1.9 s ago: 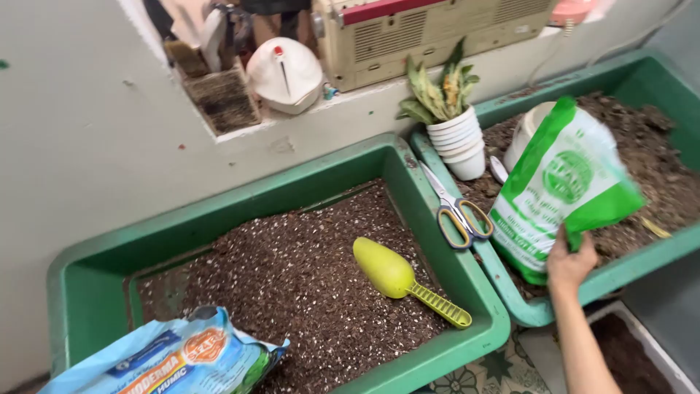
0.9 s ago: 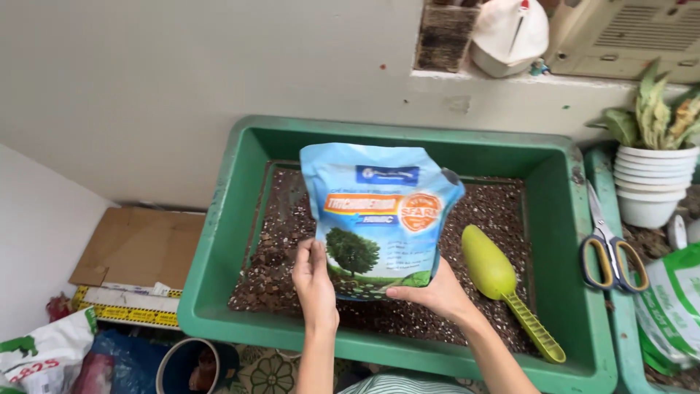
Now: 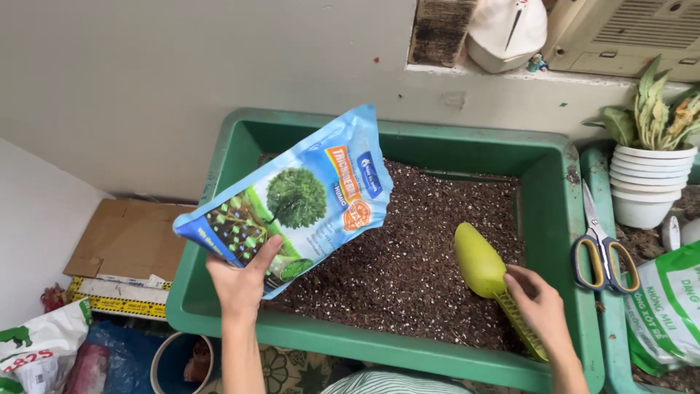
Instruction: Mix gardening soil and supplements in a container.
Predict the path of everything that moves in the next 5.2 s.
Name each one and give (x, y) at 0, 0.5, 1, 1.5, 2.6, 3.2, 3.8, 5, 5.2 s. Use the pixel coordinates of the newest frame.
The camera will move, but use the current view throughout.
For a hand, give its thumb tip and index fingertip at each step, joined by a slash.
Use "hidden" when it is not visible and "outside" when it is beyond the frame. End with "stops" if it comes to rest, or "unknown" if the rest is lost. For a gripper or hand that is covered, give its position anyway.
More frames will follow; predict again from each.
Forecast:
blue Trichoderma bag: (297, 205) (331, 198) (315, 199) (301, 185) (334, 197) (210, 235) (231, 242) stops
yellow-green plastic scoop: (491, 278) (494, 278) (495, 281) (498, 282) (506, 285) (469, 264) stops
left hand: (275, 240)/(251, 220) (312, 222)/(292, 205) (301, 223)/(277, 208) (291, 207)/(263, 197) (313, 217)/(297, 204) (196, 268)/(207, 250) (211, 271)/(225, 255) stops
right hand: (506, 279)/(508, 267) (519, 291)/(521, 283) (516, 290)/(518, 282) (517, 288)/(518, 280) (515, 290)/(517, 282) (401, 238)/(400, 229) (360, 224)/(351, 219) (410, 250)/(400, 236) (416, 251)/(408, 242)

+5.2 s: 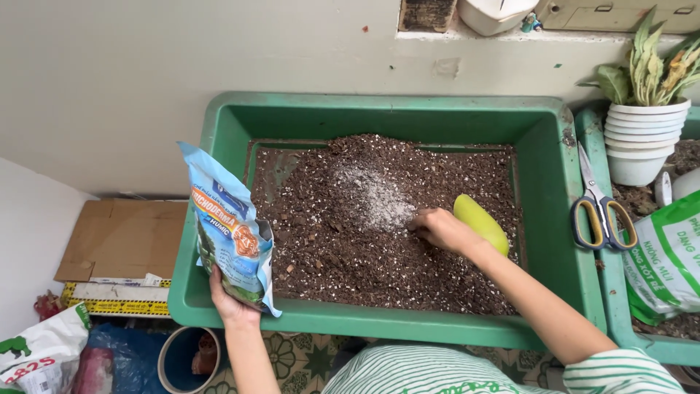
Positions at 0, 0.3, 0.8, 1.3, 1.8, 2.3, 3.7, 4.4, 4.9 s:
yellow-green plastic scoop: (489, 233) (489, 233) (489, 233) (489, 233) (489, 233) (489, 233) (489, 233) (494, 235) (430, 226)
right hand: (420, 234)/(411, 226) (420, 212)/(420, 207) (471, 240)/(454, 225) (458, 233)/(454, 223) (431, 205)/(427, 200) (406, 213)/(404, 205) (384, 178)/(377, 173) (506, 264)/(520, 247) (429, 233)/(429, 253)

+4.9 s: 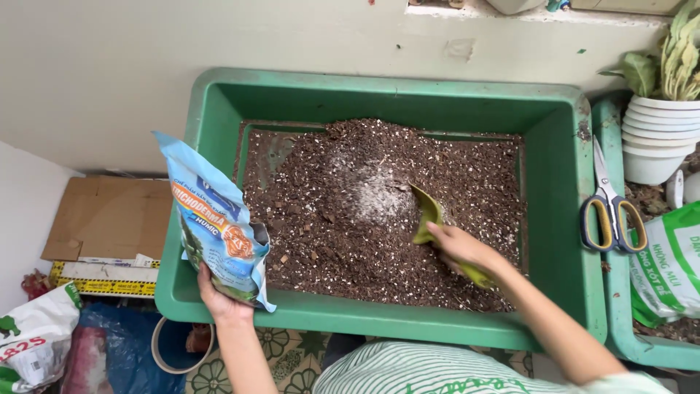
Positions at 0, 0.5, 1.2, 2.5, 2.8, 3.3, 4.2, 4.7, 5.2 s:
blue Trichoderma bag: (217, 224) (216, 223) (217, 225) (222, 224) (228, 223) (224, 223) (222, 233) (218, 234) (339, 207)
yellow-green plastic scoop: (437, 228) (411, 192) (447, 236) (417, 245) (360, 214) (445, 190) (448, 159) (450, 142) (537, 162)
left hand: (202, 264)/(216, 240) (202, 265)/(217, 241) (200, 265)/(215, 242) (205, 265)/(219, 243) (208, 263)/(223, 241) (206, 264)/(220, 241) (202, 269)/(217, 245) (201, 270)/(216, 246) (301, 230)/(287, 208)
right hand: (432, 226)/(430, 245) (426, 211)/(441, 203) (443, 236)/(442, 248) (414, 241)/(418, 253) (373, 202)/(370, 217) (465, 188)/(460, 210) (369, 166)/(376, 168) (465, 164)/(468, 144) (538, 181)/(558, 170)

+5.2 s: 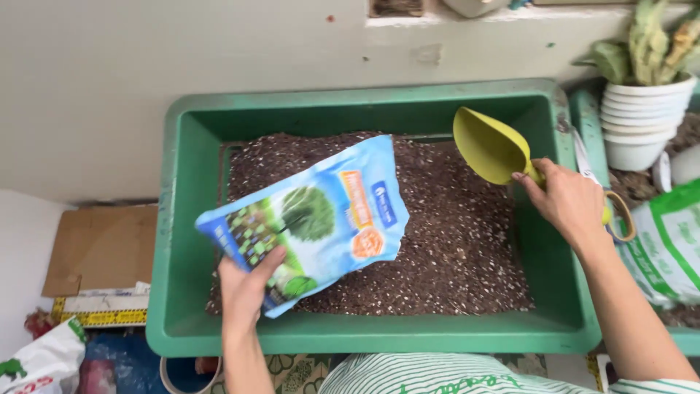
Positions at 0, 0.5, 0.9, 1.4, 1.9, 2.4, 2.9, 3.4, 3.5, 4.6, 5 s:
blue Trichoderma bag: (315, 222) (355, 146) (328, 117) (281, 207) (196, 262) (411, 201) outside outside outside outside outside
yellow-green plastic scoop: (510, 161) (572, 180) (567, 186) (553, 188) (486, 187) (506, 193) stops
left hand: (277, 250)/(263, 228) (352, 162)/(313, 149) (332, 135)/(294, 122) (264, 225)/(244, 207) (173, 308)/(185, 286) (363, 253)/(379, 230) (559, 293)/(568, 277) (673, 362)/(648, 332) outside/(681, 347) (480, 239)/(483, 230) unknown
right hand: (515, 178)/(535, 165) (575, 200)/(601, 192) (572, 206)/(593, 199) (558, 209)/(578, 198) (506, 201)/(509, 194) (488, 285)/(495, 223) outside outside outside outside outside

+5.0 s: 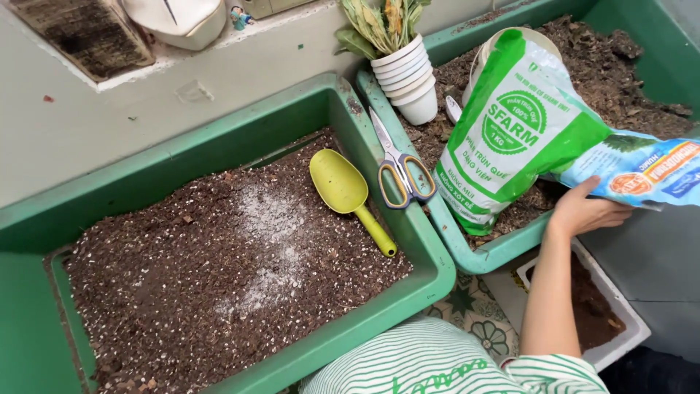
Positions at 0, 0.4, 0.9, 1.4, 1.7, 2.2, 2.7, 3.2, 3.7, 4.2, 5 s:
blue Trichoderma bag: (634, 170) (571, 186) (571, 186) (571, 186) (571, 186) (571, 186) hidden hidden hidden hidden hidden
yellow-green plastic scoop: (349, 197) (349, 197) (349, 197) (349, 197) (349, 197) (349, 197) (349, 197) (349, 197) (349, 197) (349, 197) (364, 207)
right hand: (598, 182)/(644, 200) (594, 201)/(637, 212) (415, 217)/(418, 202) (318, 231)/(307, 224) (317, 223)/(308, 218) (323, 223)/(305, 215) (310, 244)/(300, 238) (316, 283)/(299, 284) (290, 238)/(281, 230) (295, 225)/(279, 222) (379, 227)/(388, 212)

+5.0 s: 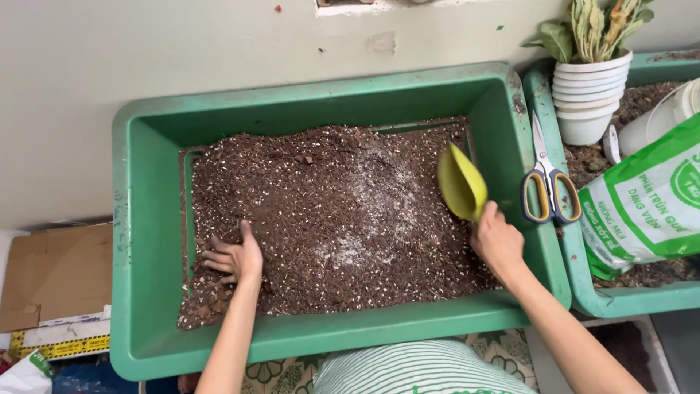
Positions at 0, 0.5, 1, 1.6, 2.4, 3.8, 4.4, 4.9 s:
yellow-green plastic scoop: (468, 199) (391, 211) (420, 162) (375, 200) (446, 204) (471, 228) (403, 268) (379, 200)
left hand: (246, 219)/(211, 241) (305, 180)/(277, 202) (214, 183)/(224, 194) (253, 170)/(245, 179) (247, 214)/(238, 217) (257, 249)/(233, 244) (286, 245)/(262, 258) (272, 195)/(302, 206)
right hand: (476, 224)/(490, 212) (382, 221)/(393, 211) (428, 186)/(439, 175) (366, 213)/(371, 202) (458, 218)/(466, 200) (484, 238)/(494, 227) (397, 278)/(406, 284) (383, 222)/(393, 225)

